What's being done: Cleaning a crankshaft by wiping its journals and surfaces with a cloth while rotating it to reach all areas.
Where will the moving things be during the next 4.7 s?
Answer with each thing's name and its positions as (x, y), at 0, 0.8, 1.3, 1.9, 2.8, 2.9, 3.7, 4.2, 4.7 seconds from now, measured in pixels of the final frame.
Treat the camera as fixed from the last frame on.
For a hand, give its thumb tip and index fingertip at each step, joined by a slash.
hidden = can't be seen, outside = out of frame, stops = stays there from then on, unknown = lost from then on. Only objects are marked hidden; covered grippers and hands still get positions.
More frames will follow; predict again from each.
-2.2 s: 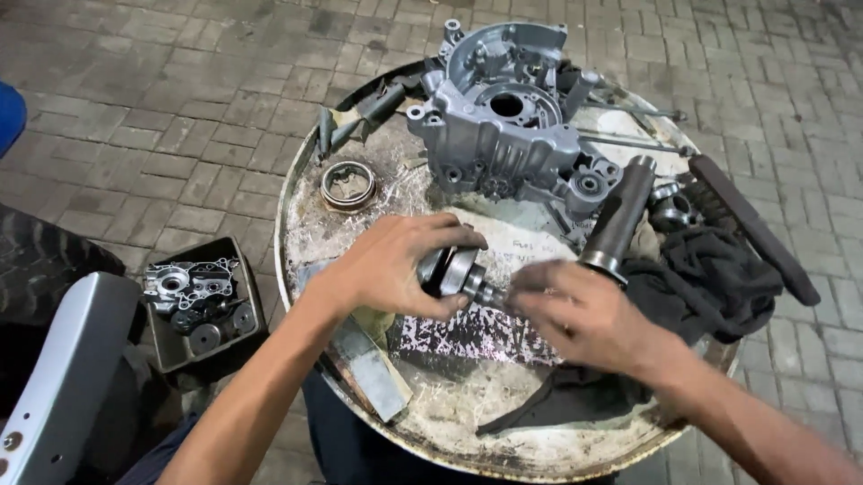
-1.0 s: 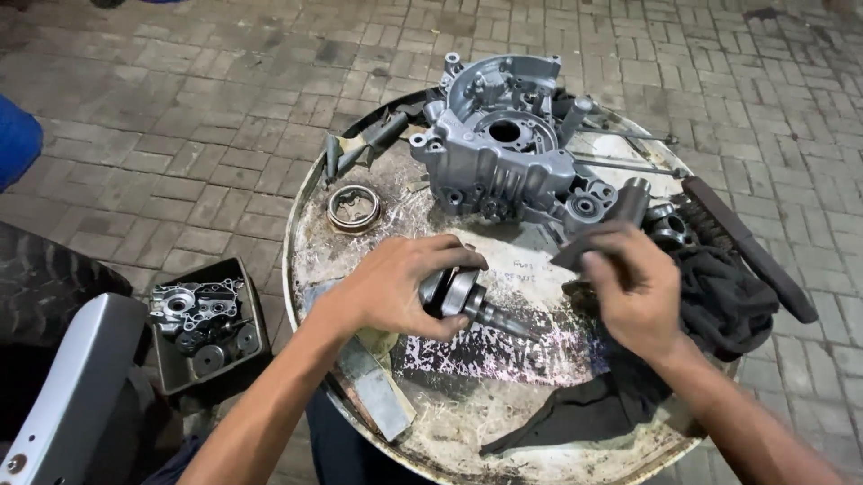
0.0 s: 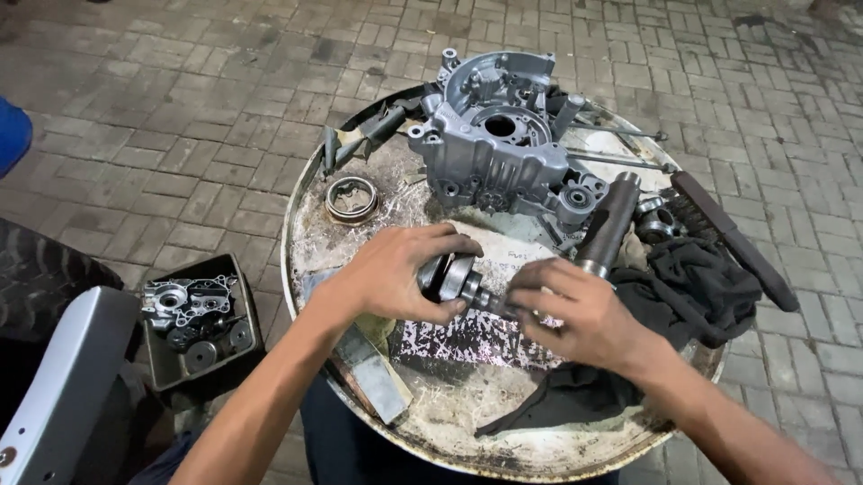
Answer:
small dark abrasive cloth: (515, 296) (504, 313) (502, 309) (510, 299) (511, 293) (503, 312) (505, 312) (506, 301) (510, 297)
right hand: (519, 313)/(508, 303) (510, 331)/(491, 326) (503, 351)/(493, 337) (515, 315)/(502, 308) (518, 308)/(509, 302) (512, 322)/(503, 321) (515, 332)/(499, 325) (516, 319)/(501, 310) (520, 313)/(507, 305)

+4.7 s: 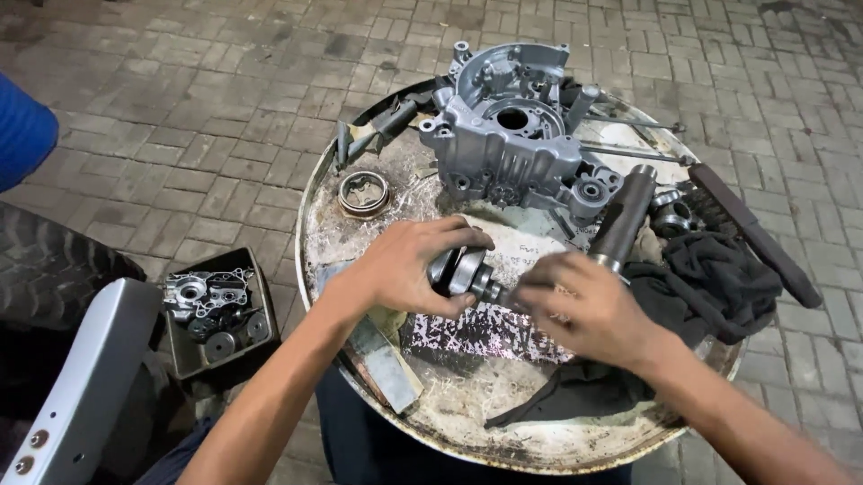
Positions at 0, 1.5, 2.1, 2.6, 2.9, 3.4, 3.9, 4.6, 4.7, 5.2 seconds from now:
small dark abrasive cloth: (520, 291) (522, 298) (519, 310) (529, 291) (527, 302) (520, 289) (521, 295) (521, 305) (528, 288) (544, 258)
right hand: (531, 307)/(517, 299) (529, 321)/(512, 313) (527, 328)/(515, 325) (536, 308)/(522, 306) (539, 315)/(519, 315) (535, 302)/(514, 295) (536, 310)/(513, 307) (542, 319)/(514, 316) (548, 301)/(523, 297) (562, 263)/(539, 259)

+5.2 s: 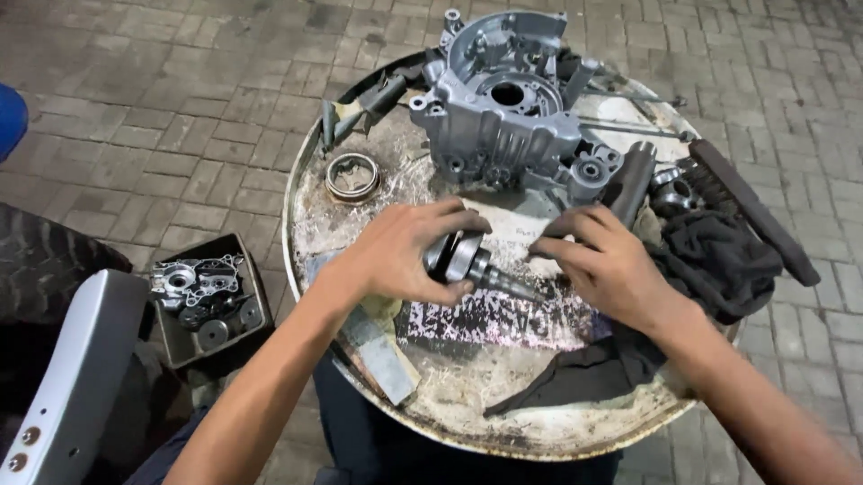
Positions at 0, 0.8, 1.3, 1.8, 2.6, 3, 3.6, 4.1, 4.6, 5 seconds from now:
small dark abrasive cloth: (542, 242) (519, 281) (509, 291) (505, 299) (524, 255) (530, 279) (522, 283) (522, 284) (514, 281) (505, 302)
left hand: (474, 300)/(485, 232) (466, 306)/(482, 238) (464, 308)/(481, 242) (465, 308)/(485, 238) (467, 305)/(485, 240) (459, 307)/(479, 239) (457, 315)/(475, 243) (456, 313)/(482, 240) (459, 314)/(482, 240) (456, 320)/(481, 241)
right hand: (560, 247)/(537, 243) (540, 288)/(506, 294) (532, 298)/(501, 303) (522, 309)/(502, 316) (541, 262)/(515, 265) (542, 285)/(528, 281) (530, 296)/(518, 295) (549, 284)/(520, 290) (534, 287)/(509, 291) (520, 311)/(494, 317)

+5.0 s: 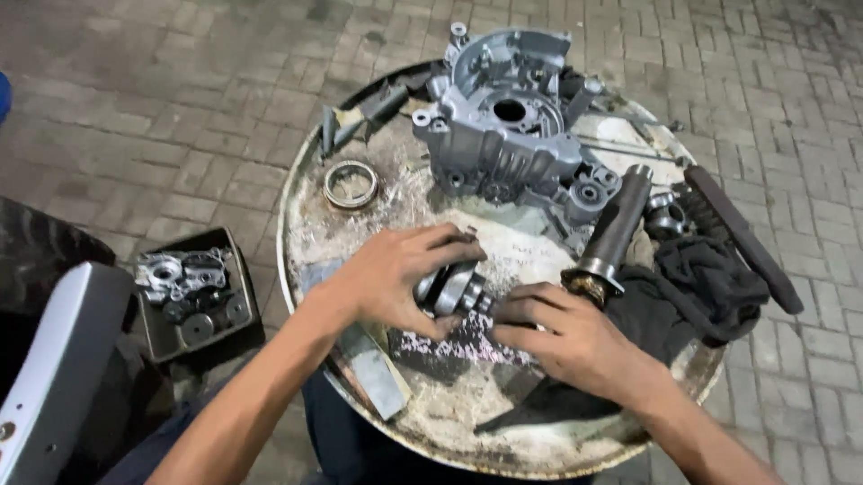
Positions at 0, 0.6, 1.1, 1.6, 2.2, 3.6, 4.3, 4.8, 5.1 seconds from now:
small dark abrasive cloth: (500, 321) (510, 290) (512, 291) (515, 285) (514, 290) (504, 314) (573, 259) (520, 306) (524, 295)
left hand: (453, 340)/(480, 260) (457, 330)/(481, 256) (460, 332)/(482, 262) (457, 331)/(481, 260) (462, 324)/(488, 257) (463, 325)/(488, 255) (463, 313)/(489, 248) (465, 314)/(492, 251) (464, 324)/(486, 256)
right hand: (515, 331)/(489, 335) (524, 303)/(501, 303) (533, 304)/(503, 304) (530, 295)/(505, 298) (529, 298)/(505, 300) (527, 326)/(493, 327) (565, 274)/(566, 253) (542, 306)/(517, 311) (540, 306)/(519, 306)

